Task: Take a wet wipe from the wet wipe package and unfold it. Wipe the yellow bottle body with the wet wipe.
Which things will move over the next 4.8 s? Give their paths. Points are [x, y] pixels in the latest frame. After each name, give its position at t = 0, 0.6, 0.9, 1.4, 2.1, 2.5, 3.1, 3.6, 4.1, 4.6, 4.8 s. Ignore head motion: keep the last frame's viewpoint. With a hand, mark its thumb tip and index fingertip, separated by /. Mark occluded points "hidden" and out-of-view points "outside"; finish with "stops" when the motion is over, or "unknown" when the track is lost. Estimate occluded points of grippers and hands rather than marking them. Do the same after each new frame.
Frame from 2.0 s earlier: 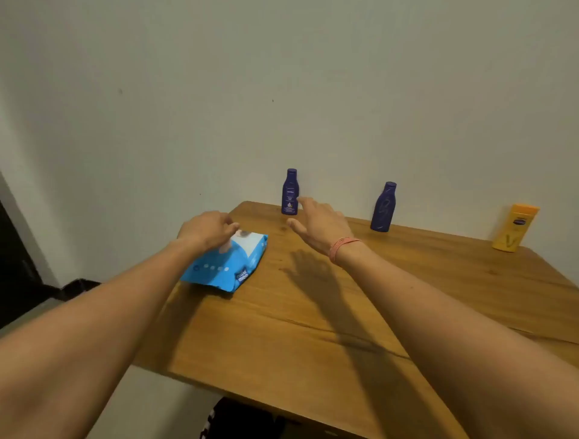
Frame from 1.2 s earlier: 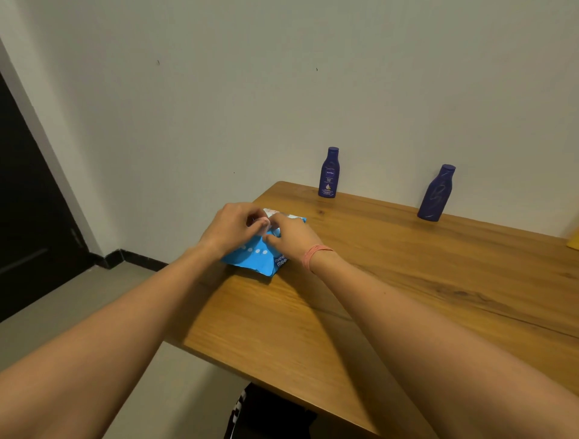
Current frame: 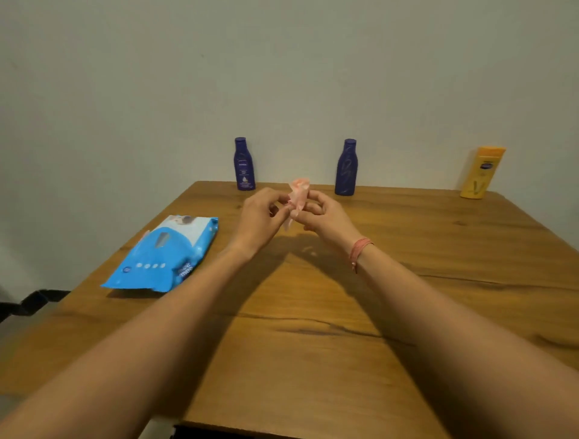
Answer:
pale pink wet wipe: [298, 197] [395, 221] [414, 213] [498, 205] [498, 206] [506, 204] [348, 226] [347, 241] [349, 233] [373, 227] [375, 231]
yellow Vaseline lotion bottle: [482, 172] [482, 172] [482, 172] [482, 172] [483, 173] [450, 189] [352, 240] [344, 238] [345, 240] [365, 246] [360, 246]
left hand: [293, 207]/[290, 198] [388, 219]/[389, 216] [395, 206]/[398, 206] [461, 179]/[460, 175] [488, 160]/[498, 139] [445, 170]/[440, 168] [328, 202]/[348, 201] [328, 199]/[350, 199] [329, 199]/[352, 197] [355, 201]/[377, 206] [350, 201]/[369, 204]
right hand: [291, 211]/[296, 194] [388, 234]/[390, 212] [420, 221]/[411, 210] [489, 207]/[494, 205] [502, 205]/[498, 211] [502, 203]/[508, 200] [359, 234]/[349, 224] [350, 248]/[344, 241] [352, 237]/[350, 217] [363, 218]/[357, 234] [368, 217]/[359, 245]

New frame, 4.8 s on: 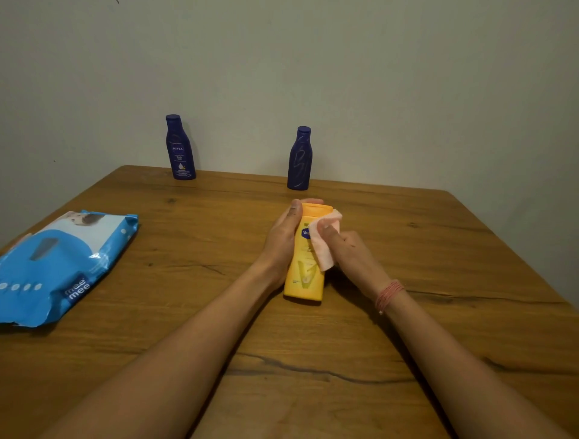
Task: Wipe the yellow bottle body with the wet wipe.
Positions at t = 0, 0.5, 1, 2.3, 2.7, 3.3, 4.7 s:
pale pink wet wipe: [324, 239] [332, 231] [335, 230] [322, 244] [312, 258] [330, 236] [319, 225]
yellow Vaseline lotion bottle: [308, 253] [322, 245] [327, 252] [311, 247] [304, 243] [318, 244] [311, 239]
left hand: [298, 202]/[320, 206] [301, 202]/[320, 201] [311, 201]/[332, 203] [294, 196]/[320, 194] [283, 193]/[310, 193] [294, 196]/[319, 192] [302, 217]/[315, 215]
right hand: [315, 223]/[307, 253] [324, 220]/[320, 222] [328, 212]/[310, 232] [317, 224]/[305, 248] [298, 265]/[293, 243] [325, 215]/[311, 238] [318, 235]/[314, 221]

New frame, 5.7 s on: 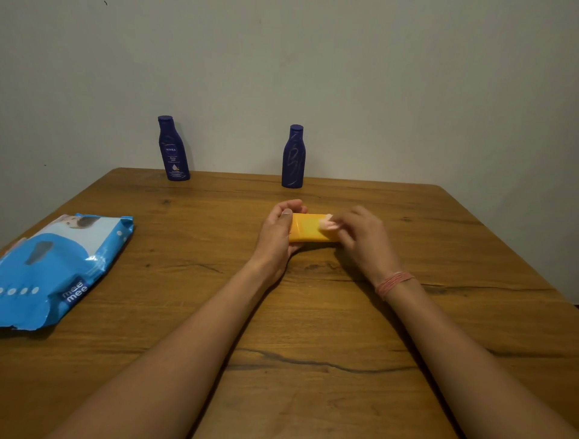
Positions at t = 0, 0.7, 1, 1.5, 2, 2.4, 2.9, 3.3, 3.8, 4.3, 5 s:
pale pink wet wipe: [327, 224] [303, 223] [350, 219] [329, 222] [324, 214] [352, 215] [337, 211] [311, 212] [311, 212] [333, 210] [311, 205]
yellow Vaseline lotion bottle: [316, 228] [323, 225] [326, 229] [319, 223] [317, 230] [326, 228] [323, 227] [323, 222] [323, 222] [321, 225] [324, 216]
left hand: [290, 211]/[302, 204] [296, 210]/[309, 203] [306, 217]/[316, 204] [304, 213]/[310, 205] [302, 214]/[317, 208] [298, 211]/[314, 208] [295, 211]/[310, 208] [291, 207]/[300, 202] [292, 208]/[306, 207] [306, 216]/[309, 204] [312, 224]/[304, 202]
right hand: [327, 229]/[322, 218] [308, 229]/[301, 221] [340, 225]/[340, 214] [329, 231]/[326, 219] [321, 231]/[319, 219] [348, 222]/[348, 216] [339, 223]/[336, 209] [313, 228]/[308, 208] [310, 232]/[305, 211] [332, 227]/[327, 207] [317, 228]/[311, 202]

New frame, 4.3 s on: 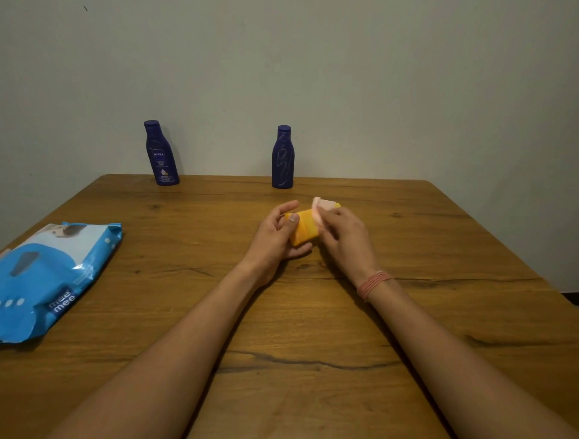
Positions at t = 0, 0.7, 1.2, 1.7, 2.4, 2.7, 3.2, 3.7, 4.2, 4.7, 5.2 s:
pale pink wet wipe: [322, 209] [300, 205] [306, 205] [340, 204] [318, 204] [328, 207] [329, 214] [325, 212] [316, 206] [301, 212] [297, 211]
yellow Vaseline lotion bottle: [310, 224] [313, 216] [300, 220] [314, 218] [306, 219] [307, 218] [305, 218] [308, 217] [309, 226] [308, 224] [307, 213]
left hand: [295, 216]/[299, 203] [302, 223]/[293, 202] [305, 228]/[298, 204] [301, 225]/[294, 207] [296, 219]/[285, 204] [289, 210]/[275, 199] [295, 222]/[286, 200] [304, 228]/[291, 197] [296, 206]/[294, 221] [281, 207]/[285, 214] [272, 206]/[282, 213]
right hand: [321, 226]/[316, 206] [307, 227]/[299, 202] [310, 222]/[306, 199] [336, 217]/[335, 197] [321, 220]/[318, 196] [331, 220]/[330, 197] [330, 225]/[326, 204] [328, 228]/[324, 204] [321, 223]/[318, 198] [311, 228]/[309, 203] [300, 232]/[295, 203]

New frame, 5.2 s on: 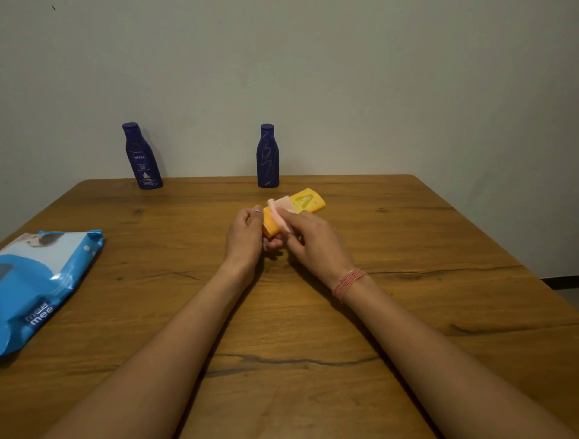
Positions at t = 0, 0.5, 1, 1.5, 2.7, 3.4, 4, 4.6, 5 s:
pale pink wet wipe: [281, 210] [333, 186] [297, 195] [304, 200] [306, 198] [300, 203] [283, 197] [287, 202] [308, 199]
yellow Vaseline lotion bottle: [292, 211] [296, 204] [273, 210] [274, 213] [283, 221] [272, 219] [258, 205] [285, 217] [293, 228]
left hand: [257, 206]/[267, 212] [286, 215]/[277, 204] [262, 233]/[259, 210] [262, 233]/[257, 208] [268, 237]/[268, 212] [261, 236]/[259, 213] [261, 226]/[251, 210] [306, 237]/[308, 217] [304, 248]/[311, 232]
right hand: [286, 231]/[280, 201] [330, 201]/[326, 195] [292, 220]/[297, 185] [290, 220]/[299, 197] [293, 235]/[304, 183] [279, 242]/[299, 187] [270, 227]/[285, 181] [287, 213]/[295, 191] [308, 201]/[300, 218]

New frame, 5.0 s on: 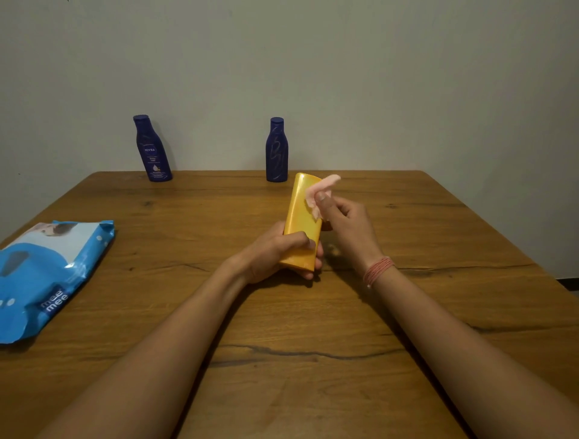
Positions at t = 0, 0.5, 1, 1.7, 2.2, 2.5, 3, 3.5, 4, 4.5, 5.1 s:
pale pink wet wipe: [318, 193] [327, 190] [326, 191] [300, 211] [299, 209] [303, 209] [307, 214] [306, 217] [298, 251] [303, 235] [302, 238]
yellow Vaseline lotion bottle: [303, 222] [304, 224] [303, 227] [279, 202] [262, 192] [264, 204] [266, 208] [268, 210] [274, 211] [265, 206] [280, 205]
left hand: [315, 242]/[321, 226] [315, 238]/[330, 227] [314, 240]/[327, 233] [273, 192]/[290, 195] [271, 187]/[272, 190] [277, 198]/[273, 201] [276, 199]/[282, 197] [279, 200]/[286, 199] [288, 200]/[303, 209] [284, 195]/[292, 203] [301, 203]/[274, 181]
right hand: [319, 195]/[311, 212] [327, 192]/[359, 178] [320, 191]/[309, 198] [304, 216]/[299, 199] [304, 213]/[298, 196] [305, 221]/[302, 208] [312, 216]/[307, 206] [309, 216]/[304, 204] [291, 243]/[281, 251] [288, 234]/[287, 238] [282, 249]/[292, 241]

